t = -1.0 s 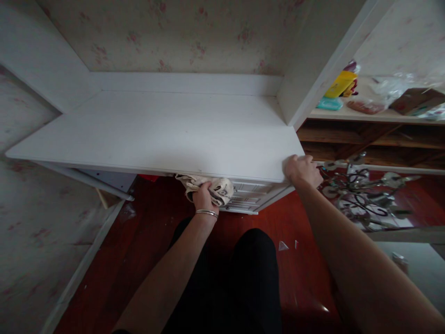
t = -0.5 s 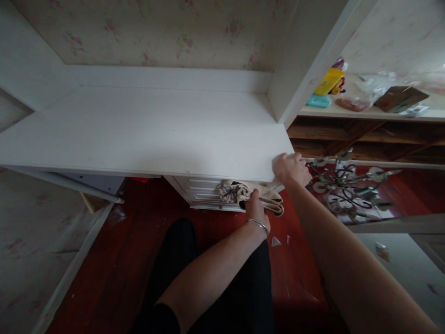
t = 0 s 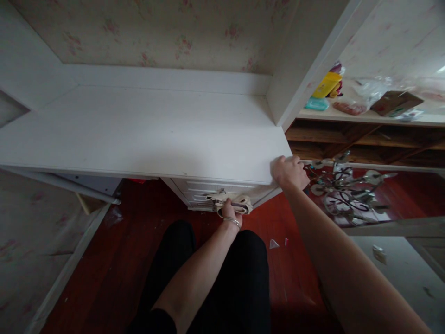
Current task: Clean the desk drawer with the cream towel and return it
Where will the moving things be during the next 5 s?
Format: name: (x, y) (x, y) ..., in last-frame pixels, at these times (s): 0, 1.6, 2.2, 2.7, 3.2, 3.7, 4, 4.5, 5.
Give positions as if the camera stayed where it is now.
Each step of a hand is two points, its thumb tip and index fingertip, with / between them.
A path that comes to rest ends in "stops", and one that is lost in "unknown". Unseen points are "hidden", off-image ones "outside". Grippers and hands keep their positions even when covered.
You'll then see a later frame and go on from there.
cream towel with dark pattern: (230, 205) (229, 205) (191, 194) (263, 201) (235, 199) (204, 197) (228, 198) (261, 202) (214, 202)
left hand: (231, 197)/(232, 195) (226, 199)/(227, 197) (195, 188)/(192, 183) (264, 198)/(266, 198) unknown

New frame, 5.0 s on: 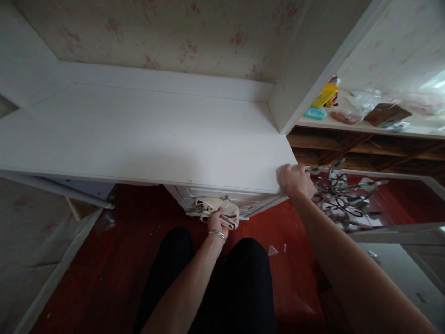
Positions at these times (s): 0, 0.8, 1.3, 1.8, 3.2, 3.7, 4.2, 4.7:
cream towel with dark pattern: (218, 210) (238, 208) (216, 209) (200, 209) (201, 208) (133, 207) (188, 140) (189, 136)
left hand: (222, 207)/(220, 204) (240, 201)/(243, 197) unknown

